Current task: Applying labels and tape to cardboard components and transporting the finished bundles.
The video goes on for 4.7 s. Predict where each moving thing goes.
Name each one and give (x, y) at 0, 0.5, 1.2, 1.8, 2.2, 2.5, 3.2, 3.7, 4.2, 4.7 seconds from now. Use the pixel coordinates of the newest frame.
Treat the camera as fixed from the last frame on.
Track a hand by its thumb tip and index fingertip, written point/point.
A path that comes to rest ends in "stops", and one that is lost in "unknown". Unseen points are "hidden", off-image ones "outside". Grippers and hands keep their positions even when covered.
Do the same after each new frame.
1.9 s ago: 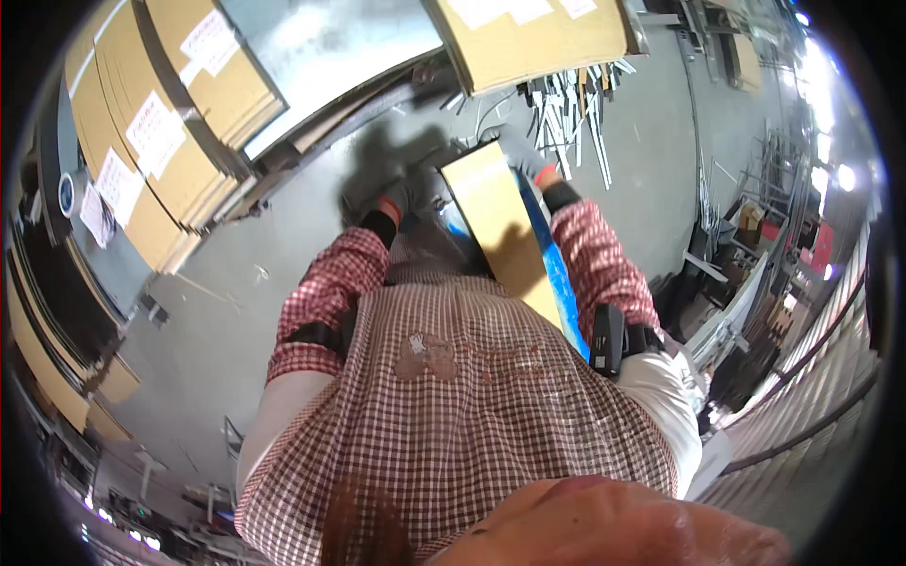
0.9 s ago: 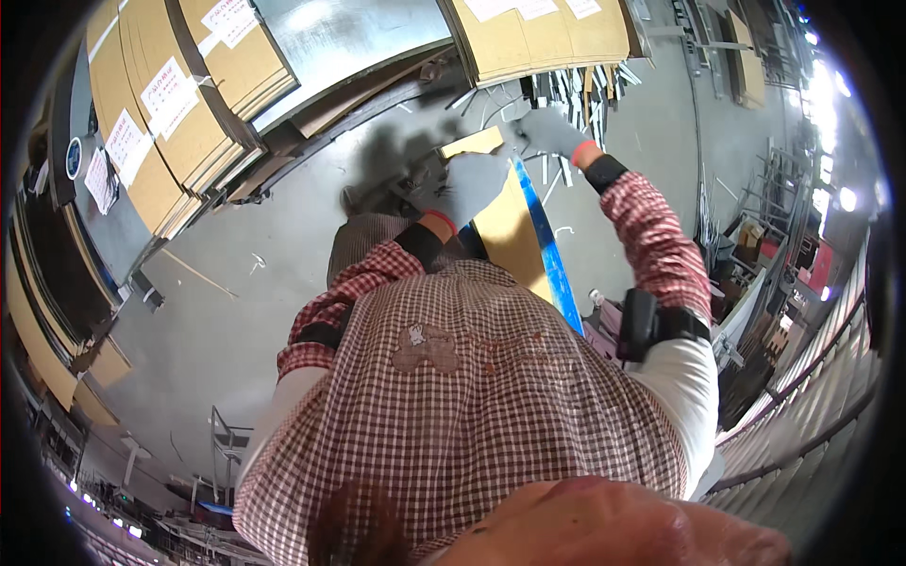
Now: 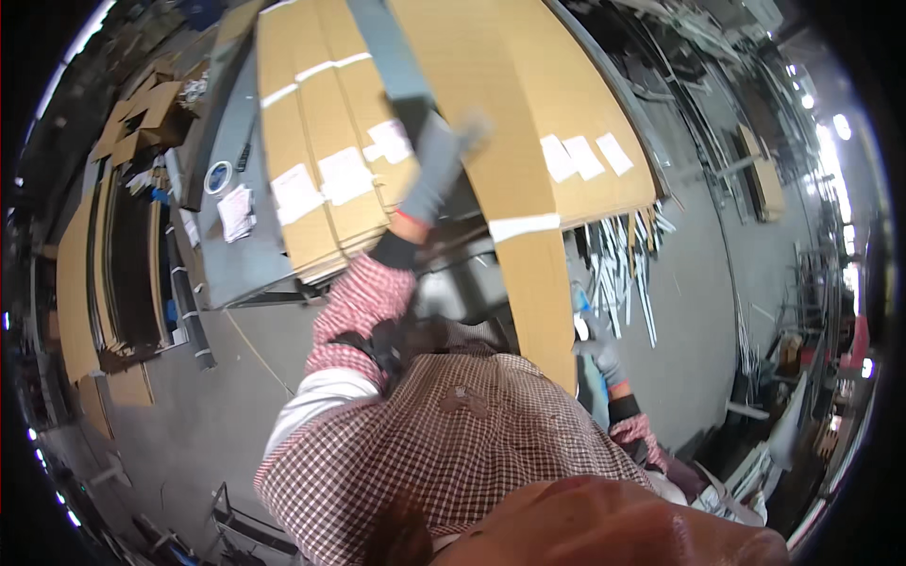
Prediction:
bundle of long cardboard strips: (503, 156) (416, 89) (355, 90) (381, 86) stops
bundle of long cardboard strips: (539, 99) (539, 99) (539, 99) (539, 99) (540, 103) (540, 111) (574, 175) (543, 160) (531, 157) (525, 167)
thin roll of white tape: (582, 327) hidden hidden (595, 310) (628, 206) (603, 171) (607, 261) (594, 264) hidden hidden
left hand: (434, 110)/(436, 96) (372, 149)/(338, 115) (334, 211)/(302, 191) (539, 210)/(543, 213) (537, 202)/(535, 198) (537, 202)/(536, 199) (575, 319)/(560, 309) (541, 285)/(544, 265) (529, 301)/(531, 293) (582, 278)/(579, 267)
right hand: (567, 354)/(562, 327) (476, 152)/(473, 137) (378, 125)/(400, 116) (594, 307)/(595, 311) (614, 217)/(613, 205) (588, 181)/(581, 164) (596, 287)/(589, 273) (612, 278)/(606, 270) (559, 288)/(576, 258) (591, 272)/(596, 262)

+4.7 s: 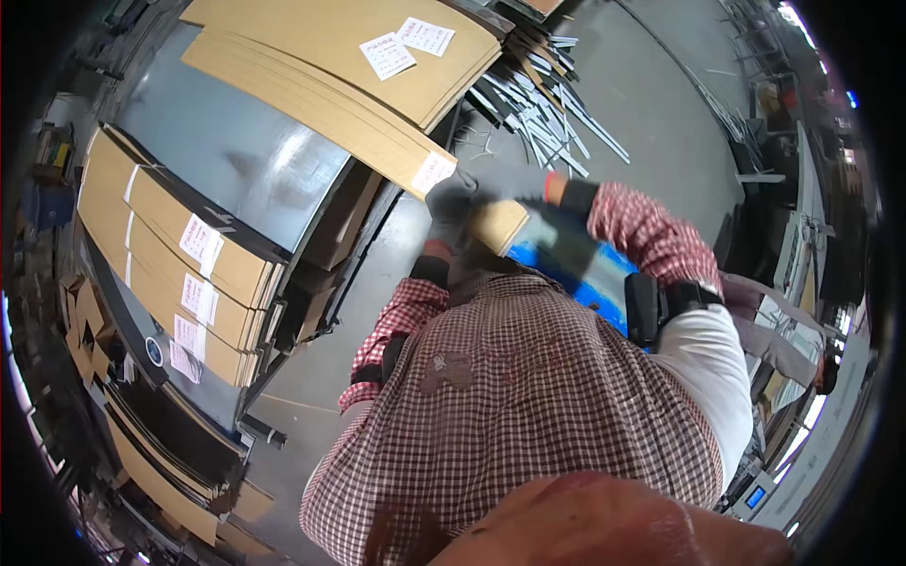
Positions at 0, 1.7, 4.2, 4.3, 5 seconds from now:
bundle of long cardboard strips: (347, 120) (454, 173) (543, 254) (543, 241) (525, 225)
thin roll of white tape: hidden hidden (510, 177) (506, 169) (499, 148)
left hand: (484, 182)/(475, 171) (466, 233)/(471, 232) (492, 207)/(492, 192) (500, 190)/(499, 177) (433, 200)/(424, 198)
right hand: (482, 177)/(482, 162) (493, 224)/(497, 173) (487, 208)/(488, 169) (497, 195)/(498, 161) (490, 149)/(500, 144)

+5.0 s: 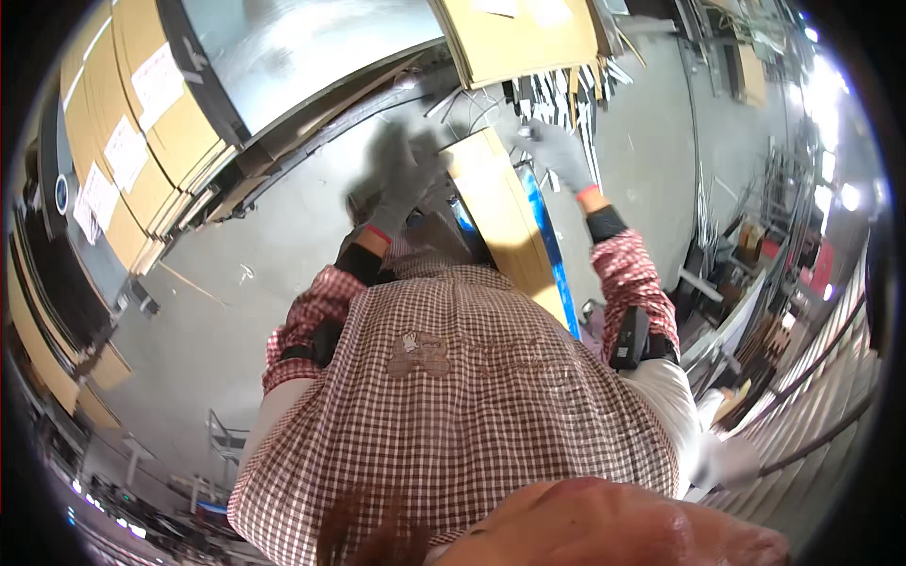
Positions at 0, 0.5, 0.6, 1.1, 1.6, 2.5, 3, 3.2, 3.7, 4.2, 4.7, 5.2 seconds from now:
bundle of long cardboard strips: (510, 226) (288, 30) outside outside outside stops
bundle of long cardboard strips: (495, 28) (495, 28) (495, 28) (495, 28) outside outside (480, 33) (504, 45) (518, 46) (518, 46) (518, 46) (508, 46)
thin roll of white tape: (524, 137) (534, 169) (528, 196) (570, 184) (567, 157) hidden hidden (582, 131) (548, 185) (554, 158) (558, 137) (550, 114)
left hand: (436, 149)/(426, 141) (333, 11)/outside (390, 46)/(374, 13) (300, 28)/(289, 15) (472, 33)/(475, 39) (526, 104)/(525, 101) (530, 174)/(502, 182) (532, 179)/(514, 174) (545, 200)/(542, 149) (482, 144)/(482, 136) (536, 147)/(538, 135) (543, 153)/(539, 128)
right hand: (516, 134)/(524, 134) (526, 167)/(522, 160) (522, 189)/(520, 182) (558, 176)/(564, 175) (559, 148)/(567, 137) (588, 51)/(587, 37) (578, 132)/(568, 124) (539, 126)/(560, 120) (556, 216)/(534, 190) (531, 130)/(527, 117) (528, 168)/(537, 138) (552, 129)/(547, 126)

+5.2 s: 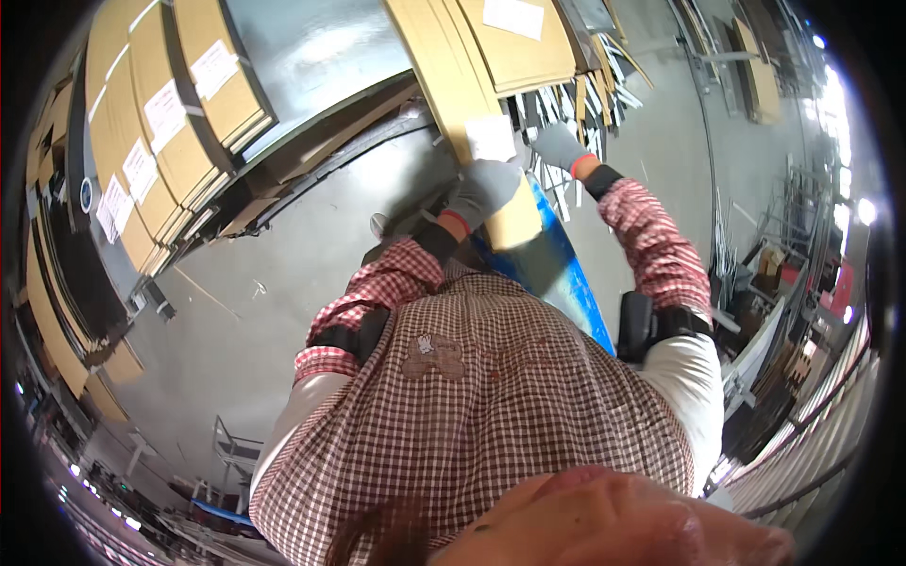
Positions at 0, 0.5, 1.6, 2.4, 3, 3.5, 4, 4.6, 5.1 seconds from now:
bundle of long cardboard strips: (453, 71) (468, 129) (473, 127) (485, 157) (505, 217) (511, 244) (511, 244) (545, 284) (534, 265)
thin roll of white tape: (534, 136) (542, 179) hidden (524, 158) (545, 153) (438, 197) (483, 190) (533, 183) hidden
left hand: (521, 176)/(517, 150) (482, 224)/(465, 187) (462, 213)/(469, 201) (527, 185)/(510, 165) (482, 196)/(444, 180) (449, 210)/(433, 171) (480, 196)/(483, 185) (517, 191)/(513, 178) (524, 180)/(515, 178)
right hand: (536, 151)/(532, 149) (549, 189)/(534, 178) (480, 206)/(507, 159) (535, 156)/(528, 152) (546, 159)/(544, 154) (524, 175)/(497, 170) (505, 187)/(527, 153) (547, 197)/(550, 165) (567, 148)/(569, 146)

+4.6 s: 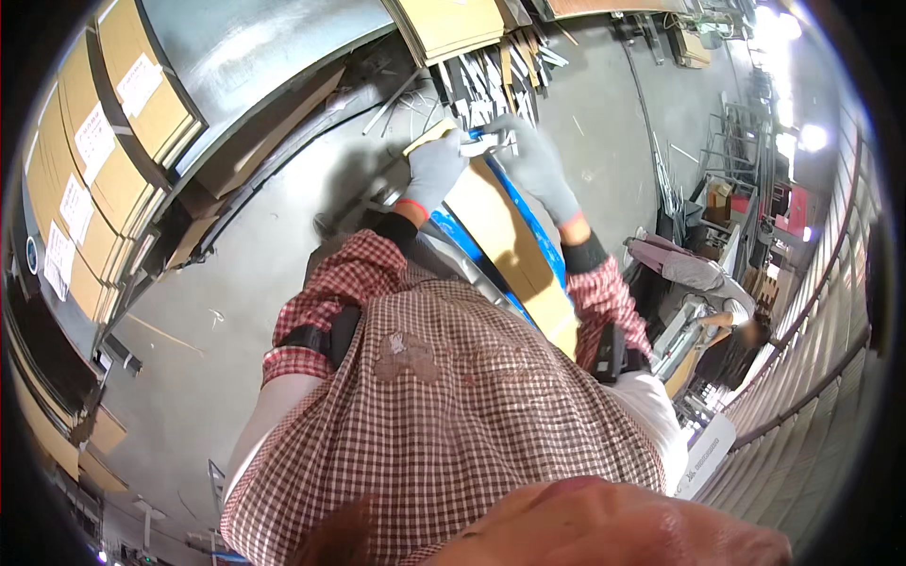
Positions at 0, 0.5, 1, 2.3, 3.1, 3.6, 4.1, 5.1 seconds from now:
bundle of long cardboard strips: (510, 241) (495, 224) (372, 119) (121, 41) stops
bundle of long cardboard strips: (449, 17) (449, 17) (449, 17) (449, 17) outside outside outside (447, 29)
thin roll of white tape: (481, 143) hidden hidden hidden outside (493, 85) (510, 146) (525, 107)
left hand: (464, 156)/(458, 144) (470, 144)/(460, 144) (201, 16)/outside (119, 143)/(107, 142) (425, 33)/(426, 30) (468, 163)/(464, 139) (508, 164)/(493, 119) (484, 99)/(470, 85)
right hand: (497, 155)/(496, 123) (508, 109)/(509, 107) (488, 237)/(476, 181) (472, 90)/(472, 89) outside (459, 108)/(458, 99) (503, 171)/(493, 153) (529, 105)/(518, 93)

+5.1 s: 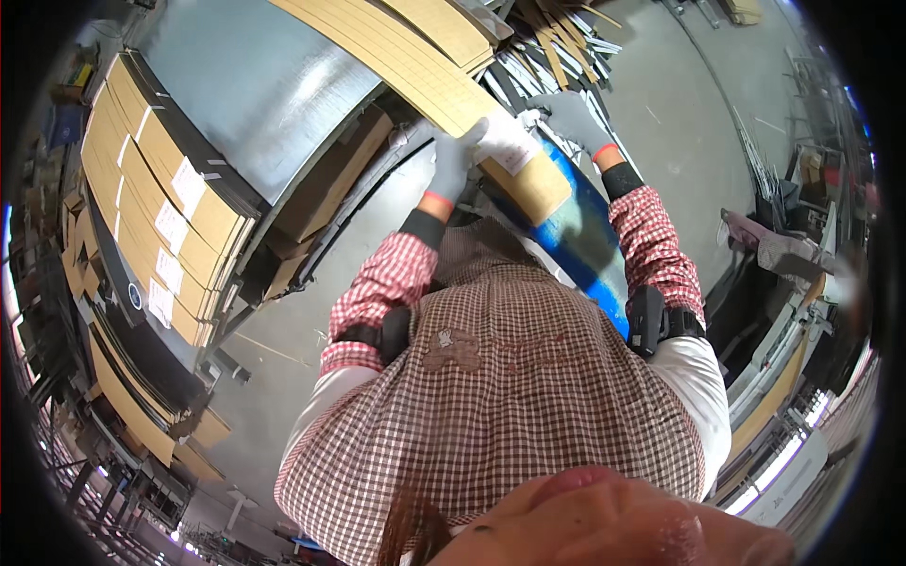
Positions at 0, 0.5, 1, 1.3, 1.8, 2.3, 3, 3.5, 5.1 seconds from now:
bundle of long cardboard strips: (418, 74) (407, 73) (390, 21) stops
thin roll of white tape: (535, 119) (547, 305) (474, 285) (439, 276) (308, 341) (235, 342) (152, 340) stops
roll of white tape with blue core: (136, 296) (136, 296) (136, 296) (136, 296) (136, 296) (147, 286) (147, 299) (133, 341) (157, 386)
black-handled knife: hidden hidden (129, 282) (129, 282) (129, 282) (129, 282) (129, 282) (129, 282) (155, 339)
left hand: (484, 125)/(472, 114) (465, 117)/(439, 114) (390, 375)/(394, 378) (338, 368)/(340, 369) (148, 304)/(140, 301) (151, 283)/(148, 280) (139, 308)/(139, 295) (143, 353)/(135, 330) (168, 391)/(168, 379)
right hand: (543, 113)/(529, 104) (551, 316)/(544, 304) (532, 307)/(531, 302) (431, 278)/(436, 270) (307, 337)/(312, 334) (369, 359)/(368, 355) (179, 348)/(163, 330) (153, 317)/(148, 305) (174, 344)/(173, 334)

